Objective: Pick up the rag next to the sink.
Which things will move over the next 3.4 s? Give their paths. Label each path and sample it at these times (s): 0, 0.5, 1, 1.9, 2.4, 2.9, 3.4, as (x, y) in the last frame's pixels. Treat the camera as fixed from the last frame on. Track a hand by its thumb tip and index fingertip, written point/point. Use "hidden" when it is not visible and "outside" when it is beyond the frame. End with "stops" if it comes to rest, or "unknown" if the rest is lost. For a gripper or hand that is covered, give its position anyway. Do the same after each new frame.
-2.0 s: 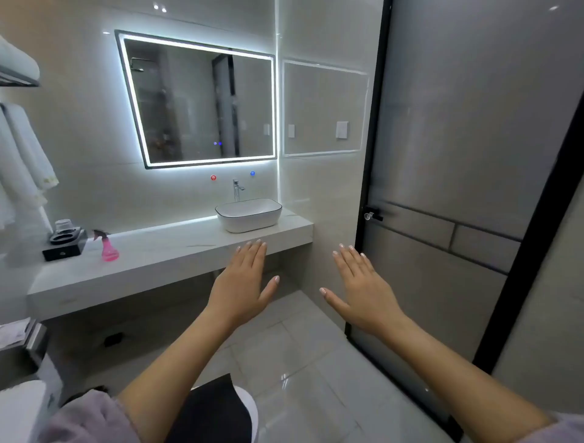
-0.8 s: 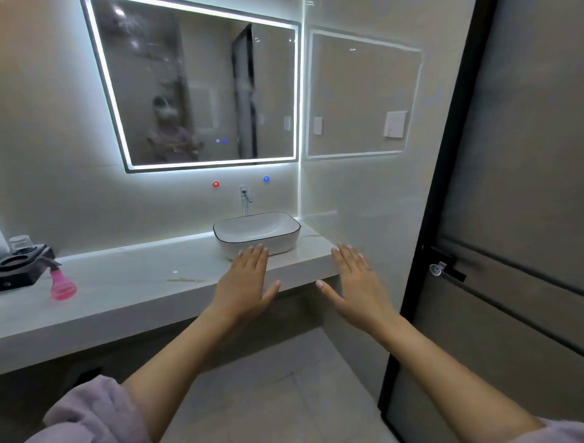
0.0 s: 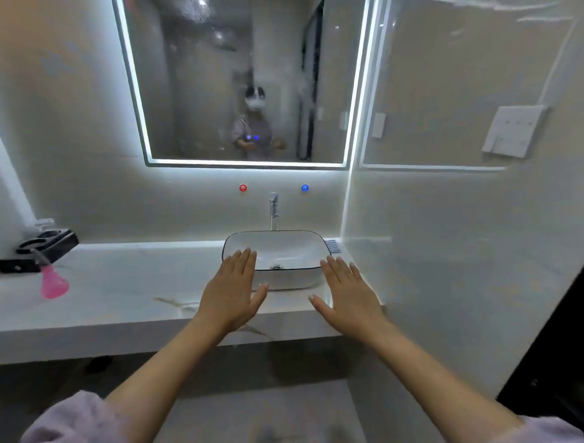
left hand: (269, 281)/(254, 244) (253, 216)/(245, 197) (260, 200)/(252, 189) (289, 195)/(278, 191) (308, 208)/(300, 204) (317, 223)/(312, 221) (320, 239)/(317, 237)
right hand: (313, 293)/(323, 253) (285, 221)/(297, 202) (289, 204)/(300, 195) (308, 199)/(314, 193) (324, 209)/(335, 207) (330, 228)/(338, 224) (332, 243)/(341, 242)

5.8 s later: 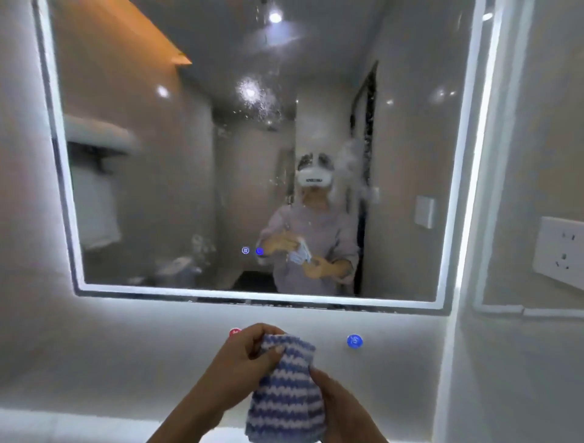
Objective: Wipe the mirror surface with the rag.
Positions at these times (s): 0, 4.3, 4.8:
blue and white striped rag: (286, 388) hidden (84, 207)

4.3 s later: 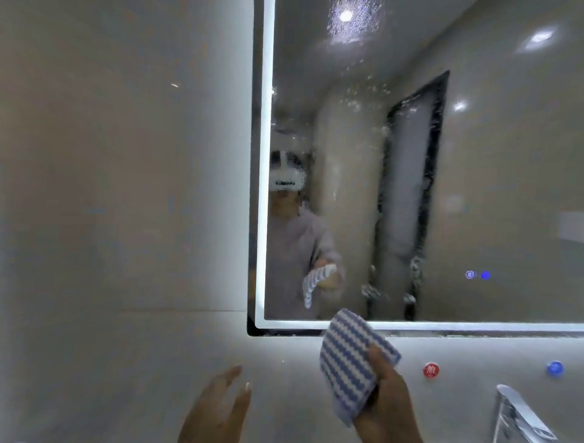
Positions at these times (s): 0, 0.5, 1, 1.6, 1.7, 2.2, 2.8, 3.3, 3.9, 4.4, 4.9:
blue and white striped rag: hidden (367, 229) (303, 298) (299, 301) (307, 305) (353, 245) (362, 192) (347, 146) (316, 175) (290, 208) (297, 164)

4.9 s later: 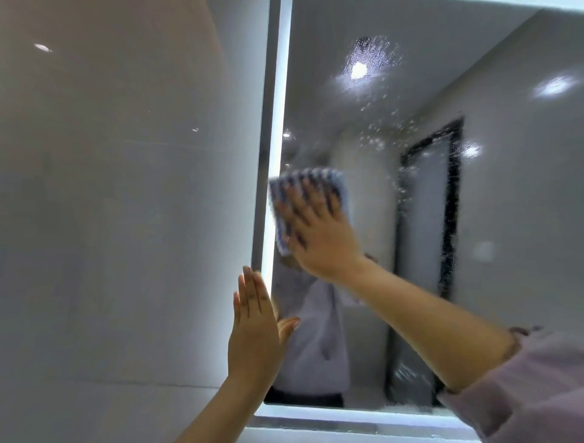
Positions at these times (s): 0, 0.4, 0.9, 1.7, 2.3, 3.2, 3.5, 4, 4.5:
blue and white striped rag: (309, 207) (307, 160) (315, 161) (364, 135) (377, 124) (329, 120) (386, 76) (323, 103) (372, 72)
left hand: (300, 325)/(254, 274) (298, 317)/(255, 272) (301, 327)/(257, 279) (301, 322)/(255, 273) (297, 321)/(256, 279) (314, 245)/(287, 210) (305, 239)/(286, 214) (301, 246)/(285, 216) (300, 246)/(286, 215)
right hand: (285, 227)/(282, 190) (288, 183)/(281, 149) (294, 185)/(287, 150) (329, 142)/(339, 108) (339, 123)/(358, 85) (297, 141)/(293, 106) (354, 76)/(358, 39) (304, 113)/(292, 79) (338, 76)/(342, 37)

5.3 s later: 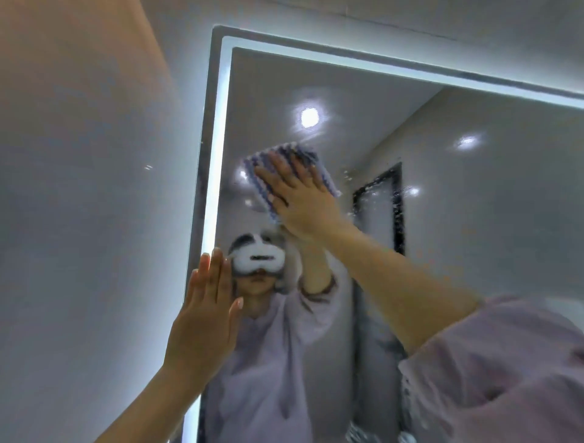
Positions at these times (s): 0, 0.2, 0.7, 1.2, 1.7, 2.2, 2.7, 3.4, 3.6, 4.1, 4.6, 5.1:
blue and white striped rag: (289, 180) (362, 170) (341, 211) (307, 307) (310, 305) (375, 260) (403, 225) (410, 206) (351, 255) (415, 223) (430, 231) (373, 181)
left hand: (239, 298)/(224, 263) (239, 299)/(223, 263) (239, 300)/(225, 264) (239, 301)/(224, 262) (239, 302)/(226, 262) (239, 300)/(225, 261) (240, 300)/(225, 261) (238, 301)/(223, 266) (238, 301)/(219, 269) (295, 271)/(260, 244) (320, 280)/(294, 256) (318, 285)/(296, 256)
right hand: (270, 193)/(263, 157) (337, 170)/(347, 139) (323, 225)/(321, 190) (294, 337)/(274, 307) (291, 332)/(282, 294) (343, 266)/(356, 232) (382, 221)/(405, 198) (384, 206)/(404, 181) (319, 273)/(322, 236) (389, 232)/(392, 202) (401, 244)/(406, 207) (357, 202)/(342, 175)

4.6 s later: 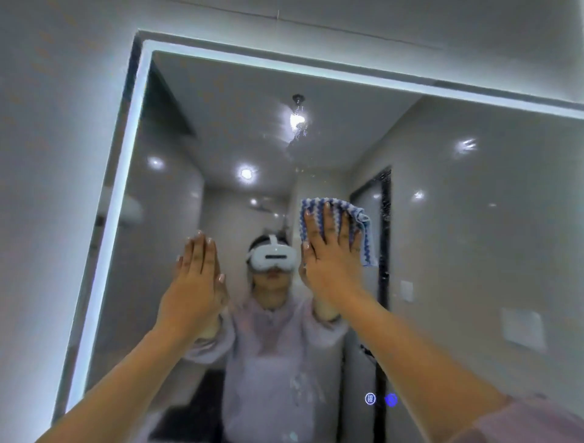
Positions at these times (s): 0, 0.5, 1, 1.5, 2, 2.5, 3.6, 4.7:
blue and white striped rag: (336, 231) (278, 181) (263, 189) (346, 201) (336, 217) (271, 337) (308, 282) (264, 424)
right hand: (308, 243)/(312, 207) (258, 200)/(247, 173) (245, 219)/(234, 192) (318, 212)/(320, 180) (310, 229)/(315, 198) (269, 370)/(240, 350) (284, 304)/(282, 273) outside/(231, 428)

